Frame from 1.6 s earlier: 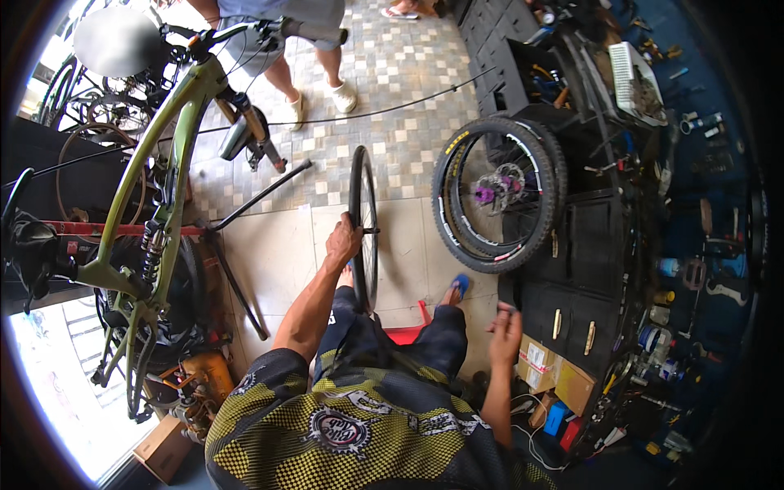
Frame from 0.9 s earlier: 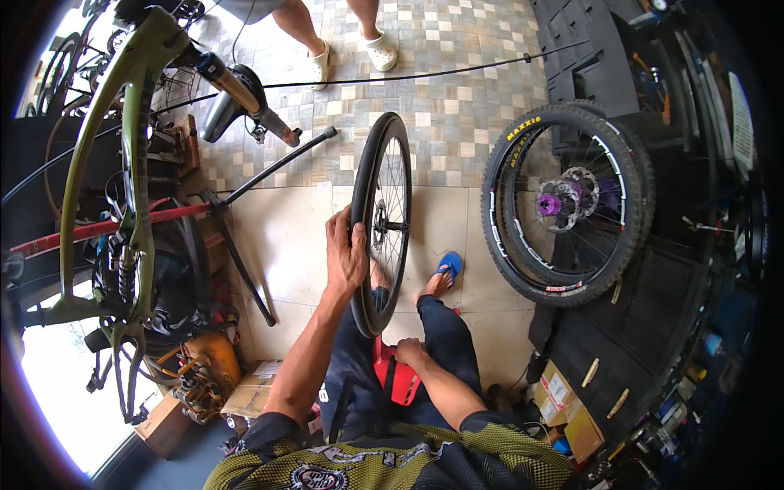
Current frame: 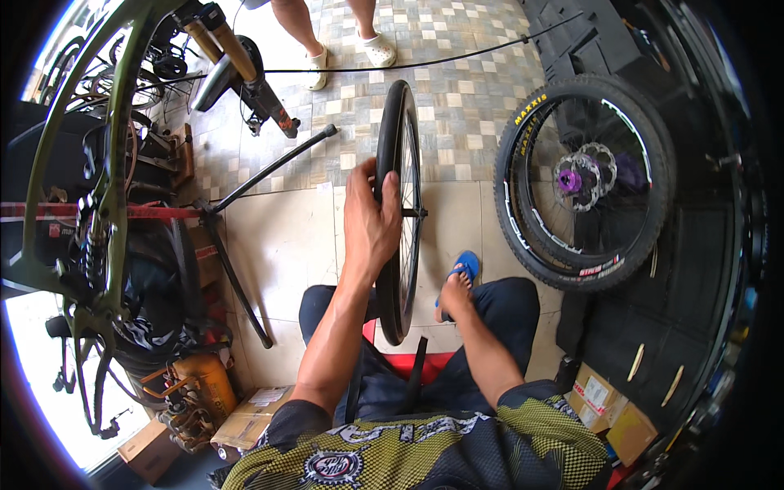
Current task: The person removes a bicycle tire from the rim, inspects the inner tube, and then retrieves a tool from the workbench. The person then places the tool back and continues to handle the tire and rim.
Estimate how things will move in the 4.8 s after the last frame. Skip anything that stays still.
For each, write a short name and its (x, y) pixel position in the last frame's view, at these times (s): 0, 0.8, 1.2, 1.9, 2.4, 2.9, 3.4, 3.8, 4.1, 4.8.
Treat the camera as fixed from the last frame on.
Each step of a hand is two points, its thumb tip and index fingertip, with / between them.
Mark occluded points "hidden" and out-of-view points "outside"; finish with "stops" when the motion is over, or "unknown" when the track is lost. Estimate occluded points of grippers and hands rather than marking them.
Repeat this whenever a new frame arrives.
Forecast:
thin black bicycle wheel with tan-wall tire: (399, 213) (390, 278) (397, 273) (408, 260) (420, 275) (405, 278) (402, 273) (412, 276) (395, 278) (389, 277)
small black tire lever: hidden (472, 300) (460, 289) (417, 272) (461, 278) (454, 280) (461, 280) (473, 284) (474, 287) (456, 282)
left hand: (398, 175)/(382, 164) (386, 300)/(350, 258) (392, 287)/(372, 266) (382, 266)/(380, 256) (428, 255)/(406, 240) (405, 281)/(385, 267) (398, 266)/(378, 241) (408, 283)/(390, 261) (385, 287)/(366, 266) (380, 274)/(355, 260)
right hand: (445, 292)/(451, 286) (457, 298)/(459, 290) (456, 296)/(464, 283) (418, 281)/(421, 262) (458, 287)/(464, 268) (450, 290)/(456, 271) (458, 288)/(463, 270) (471, 293)/(477, 276) (471, 295)/(478, 278) (455, 292)/(458, 274)

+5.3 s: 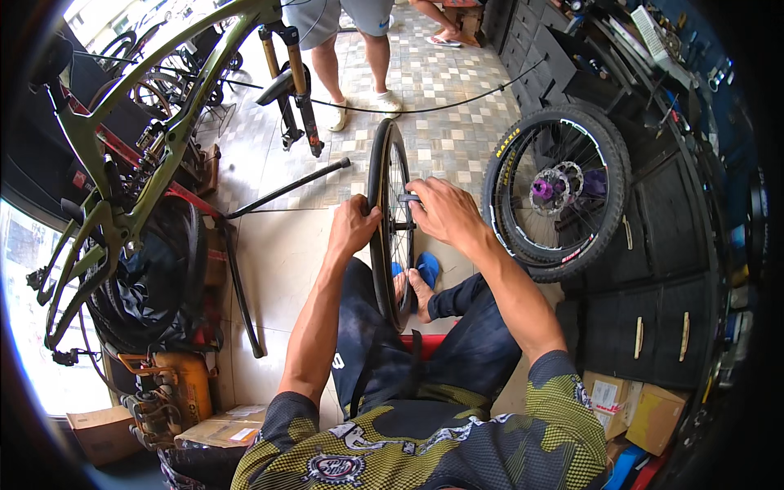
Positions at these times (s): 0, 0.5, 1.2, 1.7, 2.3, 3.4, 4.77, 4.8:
thin black bicycle wheel with tan-wall tire: (391, 224) (386, 221) (382, 220) (380, 218) (426, 215) (440, 163) (433, 177) (433, 177)
small black tire lever: (410, 197) (394, 204) (391, 208) (391, 208) (550, 263) hidden hidden hidden
left hand: (379, 209)/(365, 216) (380, 212)/(383, 216) (378, 214)/(381, 220) (375, 215)/(378, 222) (423, 178)/(406, 181) (426, 116)/(415, 106) (400, 153)/(386, 149) (400, 153)/(386, 149)
right hand: (414, 203)/(416, 193) (398, 205)/(405, 199) (390, 212)/(405, 207) (383, 212)/(393, 210) (543, 266)/(550, 254) (689, 197)/(698, 190) stops

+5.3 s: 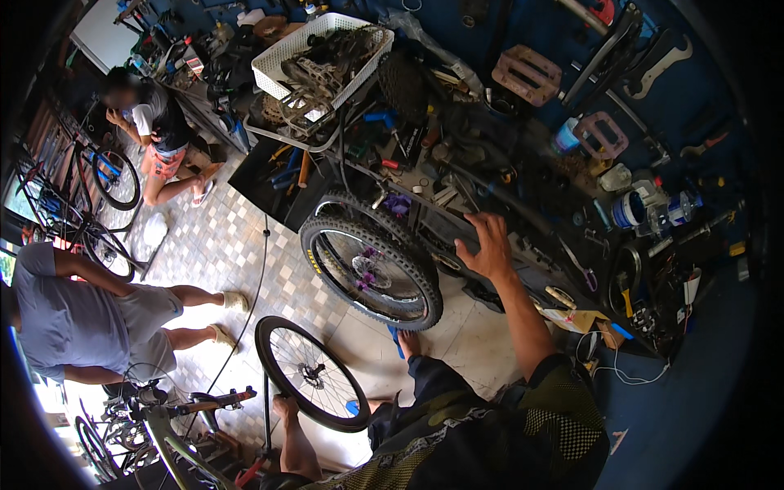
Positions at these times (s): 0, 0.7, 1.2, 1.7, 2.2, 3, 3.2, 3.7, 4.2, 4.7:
thin black bicycle wheel with tan-wall tire: (312, 374) (306, 376) (307, 377) (297, 376) (279, 359) (257, 332) stops
black bottle with red cap and red-white label: (195, 58) (195, 58) (195, 58) (195, 58) (195, 58) (205, 62) (206, 56) (186, 57) (174, 59) (163, 68)
left hand: (289, 393)/(284, 393) (292, 394)/(286, 394) (290, 392)/(288, 392) (278, 385)/(276, 385) (259, 361)/(256, 360) (250, 343)/(253, 348) (251, 344)/(252, 349) (253, 343)/(253, 349) (253, 348)/(255, 353) (255, 341)/(256, 349)
right hand: (459, 241)/(468, 213) (464, 239)/(471, 212) (466, 237)/(473, 212) (467, 233)/(476, 208) (223, 161)/(220, 133) (205, 60)/(218, 39) (205, 52)/(215, 36) (186, 51)/(194, 36) (182, 35)/(177, 41) (167, 33)/(157, 58)

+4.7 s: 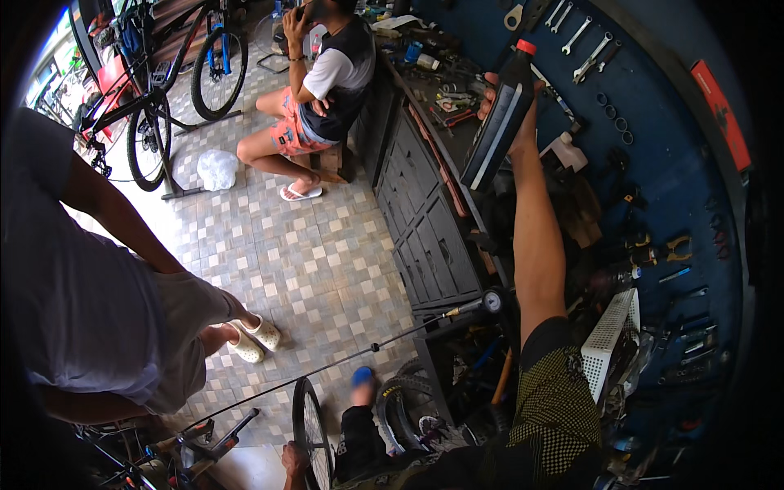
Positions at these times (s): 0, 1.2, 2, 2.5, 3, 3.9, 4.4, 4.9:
thin black bicycle wheel with tan-wall tire: (312, 439) (310, 440) (314, 449) (331, 472) (335, 483) outside outside (331, 488)
black bottle with red cap and red-white label: (499, 120) (494, 126) (491, 149) stops
left hand: (305, 444)/(298, 447) (298, 446)/(294, 448) (300, 451)/(296, 453) (320, 474)/(314, 471) (327, 484)/(322, 478) outside outside outside/(315, 487)
right hand: (548, 84)/(484, 75) (499, 113)/(519, 122) (488, 241)/(514, 219) (459, 480)/(460, 466) unknown

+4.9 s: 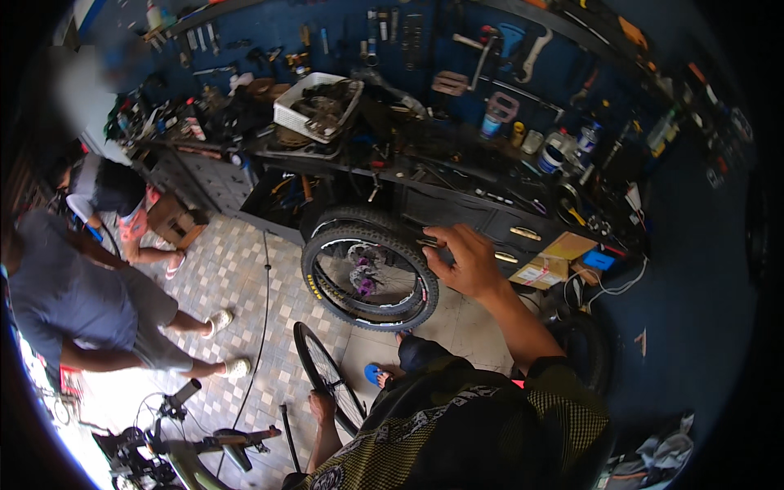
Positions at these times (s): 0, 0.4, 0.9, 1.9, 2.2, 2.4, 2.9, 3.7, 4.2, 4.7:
thin black bicycle wheel with tan-wall tire: (330, 381) (332, 371) (355, 367) (364, 386) (331, 383) (308, 379) (251, 339) (186, 271) (179, 265) (185, 269)
small black tire lever: (428, 240) (459, 228) (527, 188) (388, 226) (306, 251) (280, 249) (210, 238) (181, 173) (167, 169) (168, 155)
left hand: (325, 391)/(320, 392) (335, 389)/(325, 387) (333, 386)/(323, 386) (359, 405)/(350, 407) (334, 402)/(325, 403) (318, 398)/(309, 400) (256, 366)/(247, 364) (183, 291)/(179, 291) (173, 280)/(172, 279) (178, 277)/(177, 278)
right hand: (430, 250)/(429, 235) (463, 239)/(467, 223) (521, 202)/(526, 184) (387, 233)/(381, 224) (309, 257)/(303, 249) (279, 255)/(275, 247) (211, 243)/(208, 237) (180, 178)/(178, 173) (168, 174)/(164, 167) (168, 160)/(165, 154)

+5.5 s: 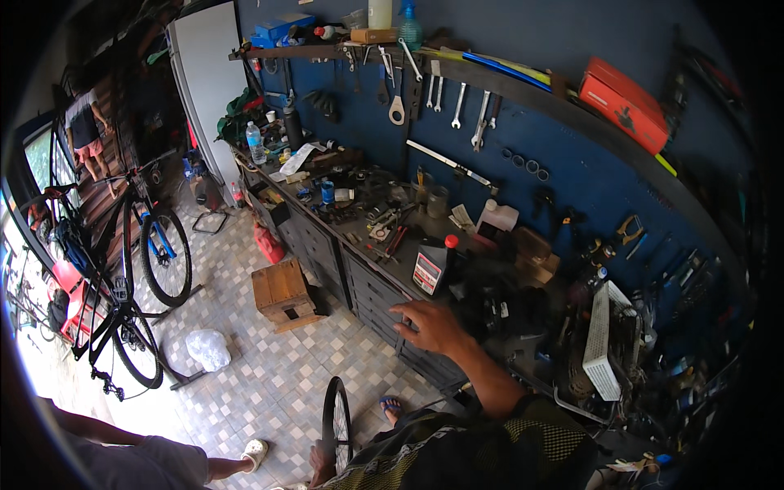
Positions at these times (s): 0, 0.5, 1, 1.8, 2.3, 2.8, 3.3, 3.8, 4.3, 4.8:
thin black bicycle wheel with tan-wall tire: (337, 431) (343, 443) (344, 459) outside outside outside outside outside outside outside
black bottle with red cap and red-white label: (432, 267) (432, 267) (432, 267) (436, 267) (433, 261) (428, 259) (391, 284) (414, 244) (412, 255) (413, 259)
left hand: (336, 444)/(327, 447) (332, 457)/(323, 455) (333, 463)/(325, 459) outside outside outside outside outside outside outside
right hand: (399, 327)/(396, 309) (448, 394)/(448, 377) (445, 360)/(448, 327) (440, 277)/(452, 252) (432, 269)/(450, 246) (445, 259)/(449, 234) (414, 277)/(411, 240) (415, 241)/(431, 222) (424, 283)/(445, 255) (417, 273)/(439, 243)

